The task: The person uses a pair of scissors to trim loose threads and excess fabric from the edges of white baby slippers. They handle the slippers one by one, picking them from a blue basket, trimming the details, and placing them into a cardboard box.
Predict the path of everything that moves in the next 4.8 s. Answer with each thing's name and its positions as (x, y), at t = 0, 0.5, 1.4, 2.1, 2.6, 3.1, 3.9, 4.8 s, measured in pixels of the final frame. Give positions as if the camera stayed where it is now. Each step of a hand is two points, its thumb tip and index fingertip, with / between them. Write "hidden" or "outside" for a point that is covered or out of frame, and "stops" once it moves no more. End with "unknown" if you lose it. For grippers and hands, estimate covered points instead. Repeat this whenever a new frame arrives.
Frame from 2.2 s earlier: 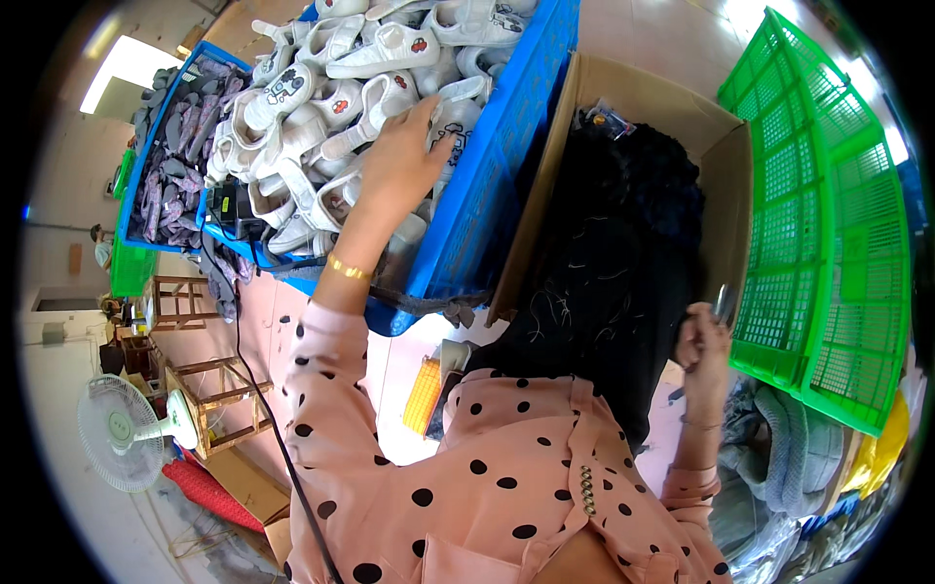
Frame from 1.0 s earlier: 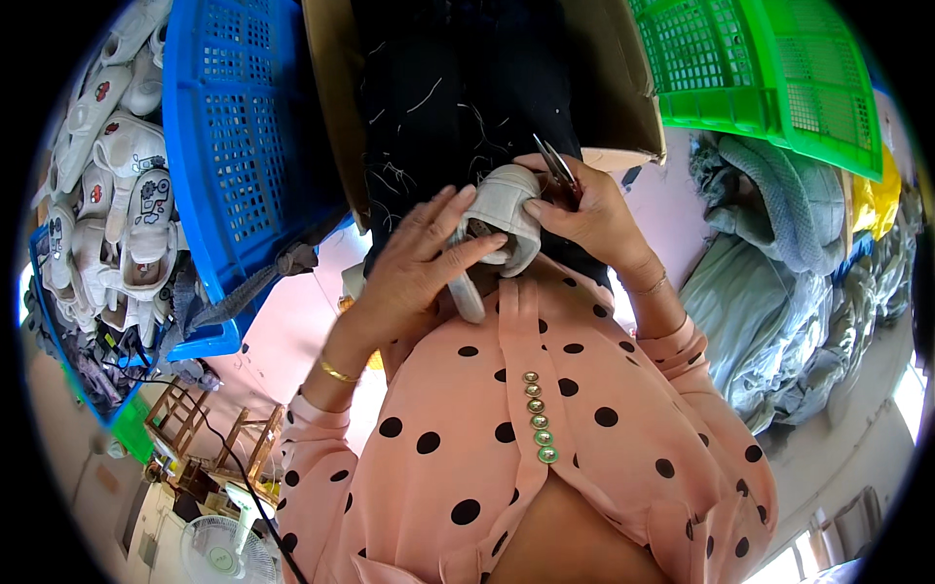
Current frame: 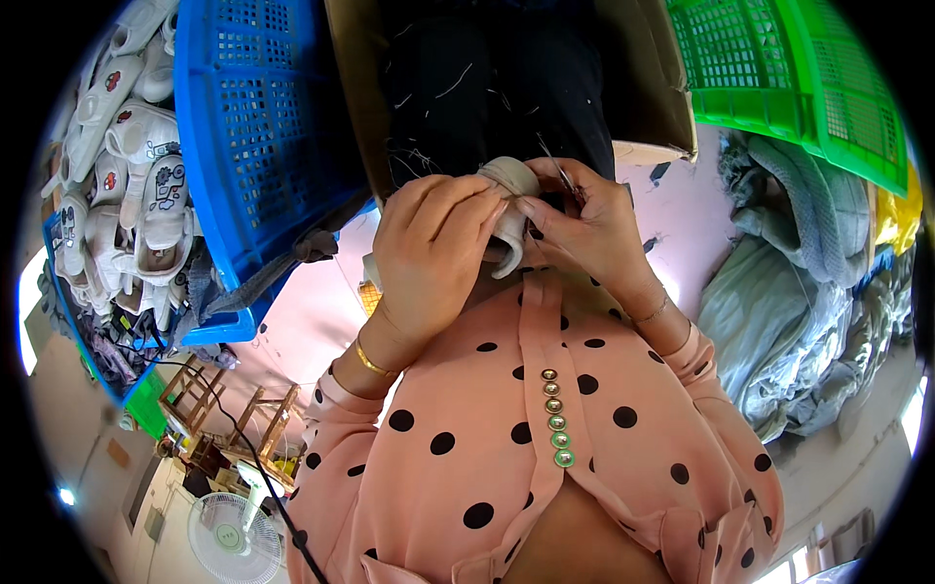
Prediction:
white baby slipper with strap: (508, 212) (490, 221) (516, 215) (512, 215) (513, 215) (523, 213) (529, 217) (546, 212)
small thread scissors: (561, 174) (564, 179) (577, 172) (545, 183) (558, 180) (560, 191) (556, 191) (612, 173)
left hand: (496, 209)/(493, 192) (414, 203)/(419, 169) (513, 167)/(506, 159) (508, 155)/(503, 145) (504, 184)/(520, 169) (521, 174)/(519, 165) (534, 167)/(524, 162) (530, 189)/(548, 151)
right hand: (520, 205)/(532, 171) (525, 211)/(524, 166) (573, 184)/(586, 182) (544, 198)/(574, 191) (558, 194)/(580, 194) (561, 205)/(587, 205) (556, 204)/(588, 202) (595, 203)/(559, 161)

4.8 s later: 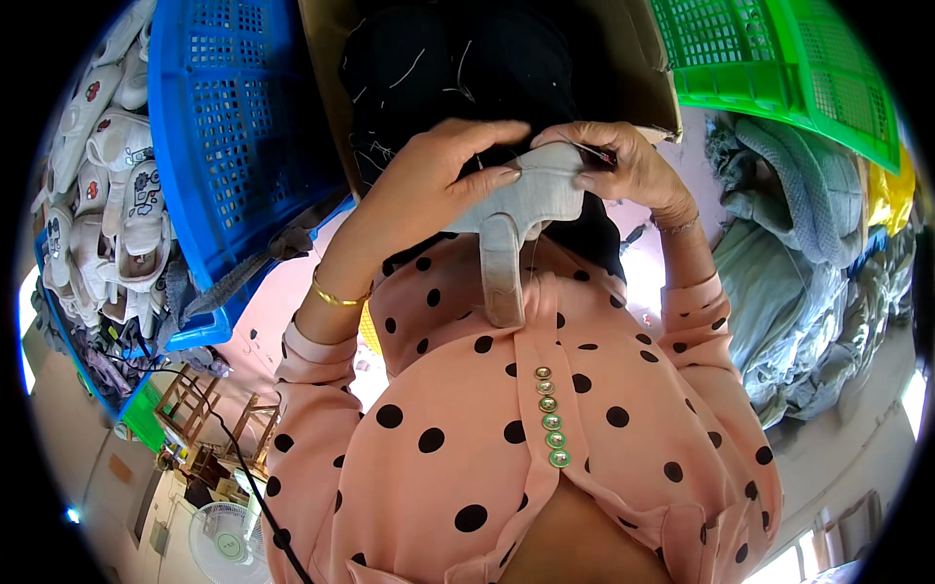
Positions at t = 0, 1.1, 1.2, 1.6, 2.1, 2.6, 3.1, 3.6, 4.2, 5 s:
white baby slipper with strap: (523, 194) (517, 194) (517, 194) (509, 194) (510, 196) (511, 199) (517, 201) (507, 191) (486, 174) (495, 172)
small thread scissors: (592, 152) (575, 154) (575, 154) (575, 156) (572, 161) (542, 157) (539, 159) (559, 135) (529, 124) (534, 103)
left hand: (505, 171)/(522, 131) (515, 170)/(509, 161) (512, 169)/(506, 160) (495, 156)/(497, 153) (505, 169)/(498, 169) (505, 161)/(502, 163) (508, 163)/(496, 164) (450, 109)/(453, 120) (493, 300)/(489, 268) (487, 192)/(492, 175)
right hand: (576, 184)/(536, 142) (553, 184)/(528, 144) (552, 185)/(527, 145) (551, 186)/(526, 146) (550, 181)/(529, 145) (546, 175)/(583, 151) (545, 174)/(578, 151) (541, 158)/(559, 128) (513, 146)/(538, 123) (512, 131)/(533, 113)

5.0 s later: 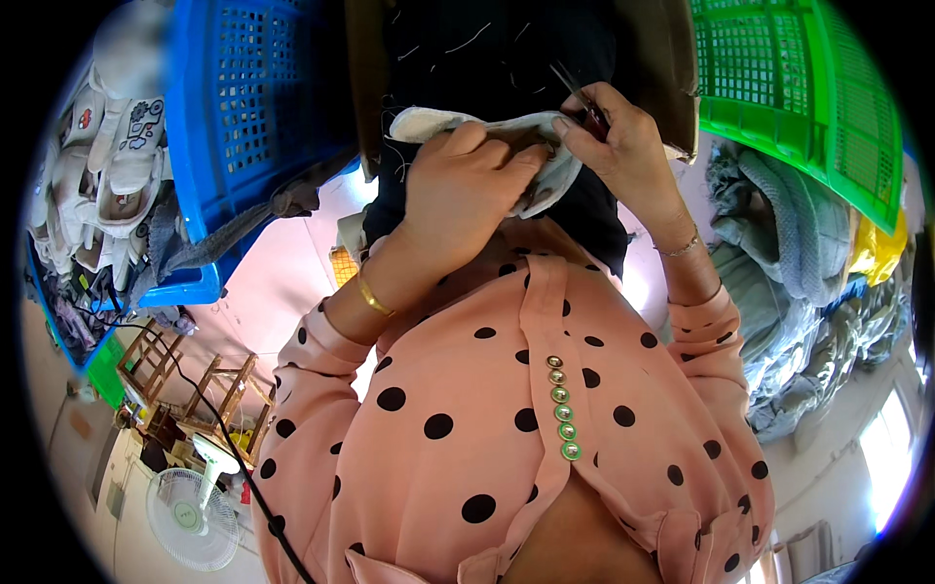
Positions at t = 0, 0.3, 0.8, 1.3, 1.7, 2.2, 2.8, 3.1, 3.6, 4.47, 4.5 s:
white baby slipper with strap: (529, 161) (535, 161) (508, 168) (519, 186) (510, 221) (538, 207) (530, 199) (524, 197) (520, 221) (534, 230) (534, 230)
small thread scissors: (581, 101) (582, 89) (592, 100) (592, 117) (578, 151) (577, 150) (573, 158) (572, 148) (584, 157) (594, 157) (594, 156)
left hand: (517, 179)/(525, 163) (531, 155)/(541, 147) (337, 31)/outside (526, 122)/(522, 114) (530, 176)/(533, 162) (544, 214)/(552, 195) (526, 183)/(533, 166) (519, 168)/(521, 152) (523, 180)/(528, 175) (540, 178)/(540, 174) (540, 178)/(541, 175)
right hand: (555, 124)/(577, 110) (548, 115)/(572, 109) (552, 120)/(569, 111) (573, 145)/(596, 112) (580, 175)/(588, 179) (582, 168)/(593, 177) (578, 176)/(583, 176) (578, 165)/(582, 168) (577, 173)/(588, 171) (637, 184)/(632, 183) (637, 183)/(632, 183)

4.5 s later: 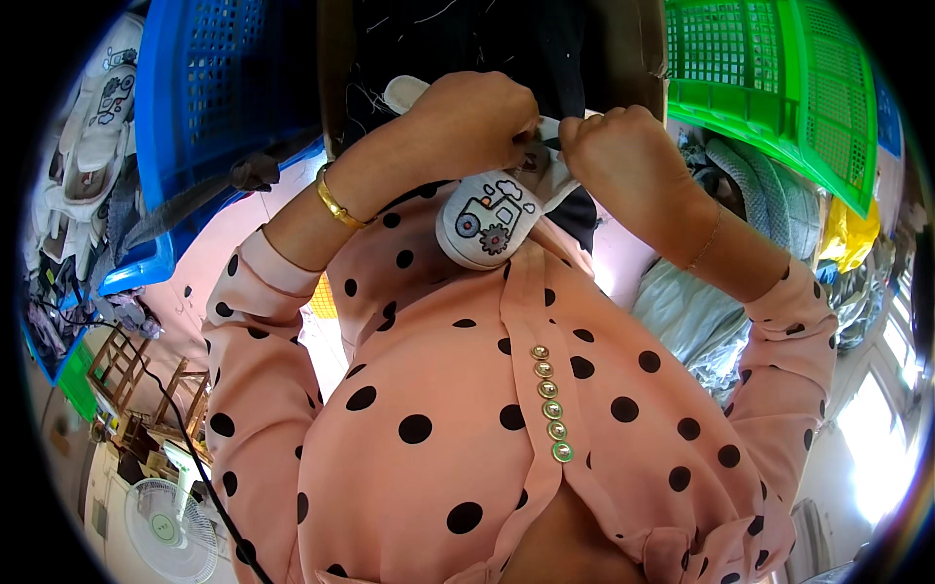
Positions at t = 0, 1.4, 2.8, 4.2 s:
white baby slipper with strap: (501, 201) (476, 188) (500, 169) (522, 170)
small thread scissors: (562, 128) (548, 152) (579, 131) (559, 182)
left hand: (507, 148)/(508, 145) (477, 196)/(480, 177) (475, 149)/(511, 95) (522, 147)/(518, 143)
right hand: (606, 155)/(601, 154) (522, 169)/(522, 147) (546, 133)/(535, 130) (556, 193)/(601, 197)

